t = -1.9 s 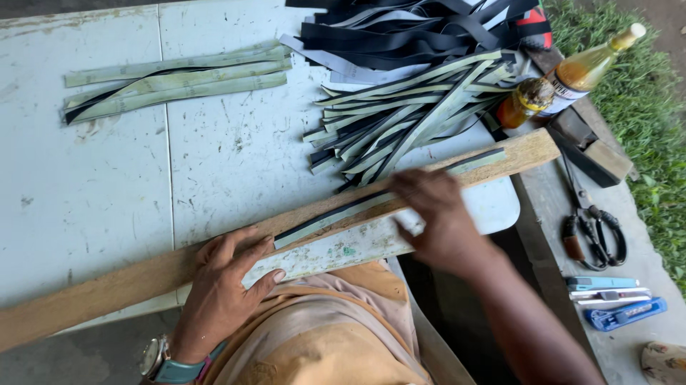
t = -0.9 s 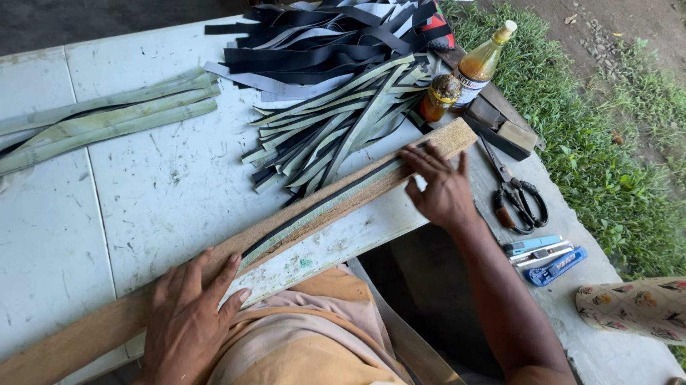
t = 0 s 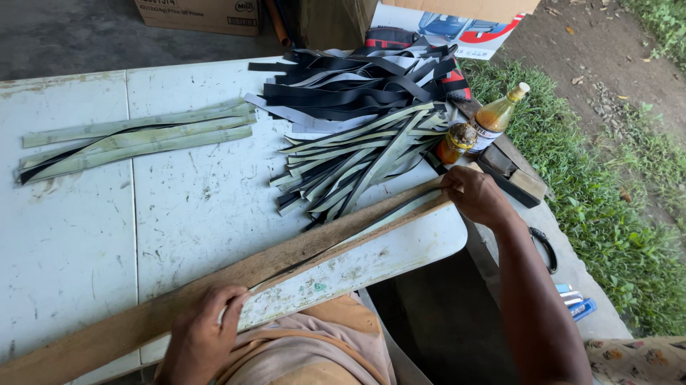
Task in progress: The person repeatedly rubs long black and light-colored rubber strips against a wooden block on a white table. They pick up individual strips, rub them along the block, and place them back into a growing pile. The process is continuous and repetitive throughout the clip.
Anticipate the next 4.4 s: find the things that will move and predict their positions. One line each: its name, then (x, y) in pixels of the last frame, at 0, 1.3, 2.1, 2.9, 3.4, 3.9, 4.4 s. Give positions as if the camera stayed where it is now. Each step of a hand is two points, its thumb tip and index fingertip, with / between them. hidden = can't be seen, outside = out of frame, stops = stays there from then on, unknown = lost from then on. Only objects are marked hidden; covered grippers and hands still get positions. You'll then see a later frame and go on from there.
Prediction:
pale green and black rubber strip: (141, 149) (202, 165) (210, 197) (293, 271) (310, 251) (308, 246) (307, 245)
twisted black rubber strip: hidden (120, 151) (148, 170) stops
left hand: (241, 296)/(237, 288) (230, 162)/(222, 155) (240, 221)/(212, 147) (166, 296)/(145, 277) (380, 226)/(386, 209) (379, 227)/(388, 209) (370, 226)/(382, 212)
right hand: (444, 189)/(443, 181) (276, 180)/(293, 124) (209, 148)/(191, 131) (384, 219)/(380, 209) (405, 219)/(405, 205) (401, 233)/(400, 218) (399, 241)/(401, 228)

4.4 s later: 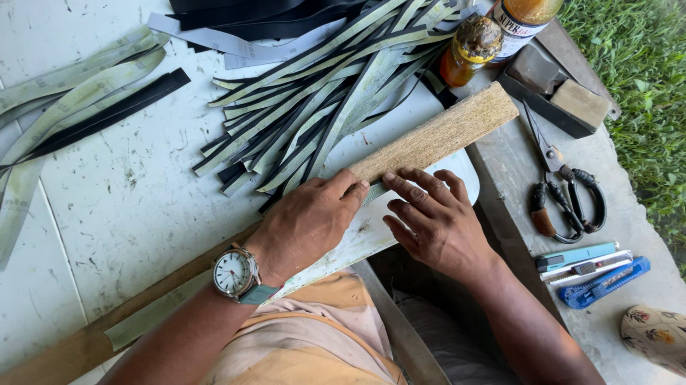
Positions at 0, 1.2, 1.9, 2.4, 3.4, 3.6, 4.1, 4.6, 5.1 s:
pale green and black rubber strip: (244, 265) (248, 268) (262, 250) (262, 252) (278, 244) (294, 235) (337, 204) (330, 206) (330, 208)
left hand: (348, 207)/(365, 185) (335, 216)/(337, 216) (312, 229)/(320, 219) (285, 250)/(293, 235) (254, 270)/(265, 249) (265, 253)/(278, 231) (328, 215)/(331, 213) (310, 223)/(314, 221) (293, 231)/(295, 234)
right hand: (389, 220)/(391, 205) (395, 223)/(369, 186) (374, 235)/(345, 195) (350, 251)/(317, 212) (404, 201)/(394, 193) (424, 186)/(415, 180) (388, 227)/(363, 192) (371, 236)/(345, 197) (356, 243)/(328, 211)

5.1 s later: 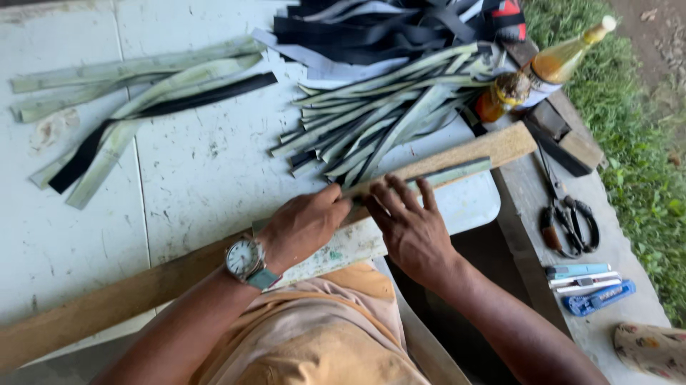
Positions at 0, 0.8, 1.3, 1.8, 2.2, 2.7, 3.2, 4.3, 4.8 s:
pale green and black rubber strip: (370, 195) (365, 200) (364, 199) (365, 205) (376, 199) (391, 193) (381, 199) (398, 214) (411, 193)
left hand: (335, 212)/(337, 215) (306, 227)/(311, 227) (289, 235)/(295, 231) (269, 246)/(283, 231) (264, 253)/(272, 241) (252, 269)/(263, 244) (264, 275)/(267, 237) (492, 202)/(481, 174) (475, 185)/(468, 176)
right hand: (387, 229)/(368, 196) (363, 239)/(343, 208) (345, 241)/(322, 210) (330, 248)/(300, 217) (319, 251)/(294, 221) (313, 263)/(285, 222) (359, 246)/(325, 210) (501, 194)/(496, 179) (509, 181)/(514, 171)

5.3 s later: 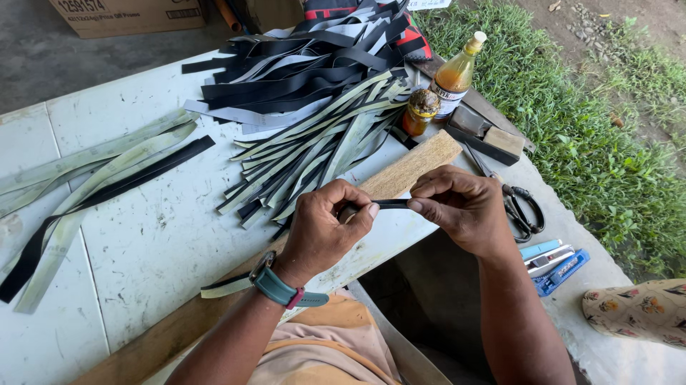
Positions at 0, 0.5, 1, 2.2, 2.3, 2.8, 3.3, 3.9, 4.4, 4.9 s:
pale green and black rubber strip: (332, 219) (327, 258) (289, 160) (322, 152) hidden hidden hidden hidden hidden hidden
pale green rubber strip with black backing: (84, 190) (84, 190) (84, 190) hidden hidden (99, 227) (128, 243) (226, 280) (223, 300) (216, 308)
twisted black rubber strip: (91, 200) (91, 200) (91, 200) (91, 200) (91, 200) (138, 225) (120, 262) (117, 296) (105, 307) (105, 307)
twisted pale green rubber strip: (69, 225) (69, 225) (69, 225) hidden hidden (105, 244) (97, 289) (112, 279) stops
left hand: (373, 210)/(364, 209) (369, 250)/(367, 241) (214, 267)/(198, 223) (135, 149)/(130, 135) (127, 154)/(114, 153) (153, 200)/(158, 180) (83, 286)/(76, 276) (83, 366)/(84, 367) (130, 372)/(128, 353) (322, 241)/(322, 225)
right hand: (414, 207)/(418, 200) (406, 231)/(399, 218) (390, 76)/(402, 63) (384, 137)/(380, 124) (339, 190)/(341, 185) (216, 205)/(204, 135) (237, 176)/(240, 175) (324, 226)/(327, 219) (326, 231)/(320, 223) (345, 221)/(341, 213)

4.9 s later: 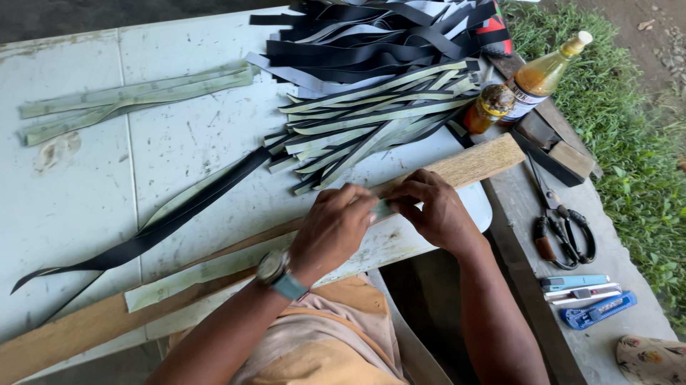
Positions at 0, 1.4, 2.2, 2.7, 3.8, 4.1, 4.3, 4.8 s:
pale green rubber strip with black backing: (263, 257) (265, 250) (252, 256) (255, 253) (256, 257) (273, 252) (292, 255) (364, 211)
left hand: (370, 217)/(373, 201) (360, 216)/(362, 212) (340, 227)/(344, 222) (324, 234)/(325, 234) (282, 258)/(293, 245) (280, 257)/(293, 240) (290, 261)/(299, 245) (380, 206)/(377, 209)
right hand: (395, 202)/(393, 193) (385, 230)/(385, 191) (375, 238)/(366, 200) (371, 246)/(355, 207) (357, 257)/(327, 222) (405, 212)/(393, 187) (399, 208)/(400, 202) (420, 232)/(405, 194)

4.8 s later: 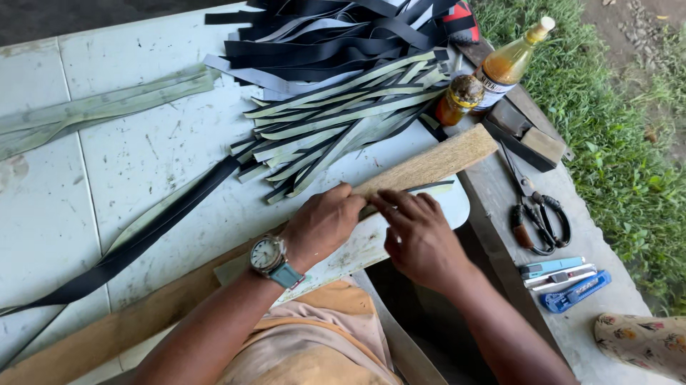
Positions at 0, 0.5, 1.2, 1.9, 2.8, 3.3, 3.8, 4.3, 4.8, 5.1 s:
pale green rubber strip with black backing: (332, 219) (328, 216) (319, 228) (306, 230) (295, 236) (295, 237) (295, 238) (284, 242) stops
left hand: (352, 209)/(350, 213) (333, 217)/(336, 219) (308, 236)/(309, 237) (292, 242)/(299, 239) (271, 255)/(278, 250) (257, 268)/(263, 262) (244, 279)/(257, 259) (232, 281)/(237, 268) (223, 288)/(232, 273) (219, 291)/(227, 274)
right hand: (394, 234)/(376, 196) (383, 240)/(365, 198) (364, 246)/(342, 208) (350, 252)/(322, 216) (337, 258)/(302, 230) (323, 261)/(283, 238) (314, 272)/(280, 243) (303, 272)/(268, 244) (282, 288)/(256, 251) (273, 299)/(234, 264)

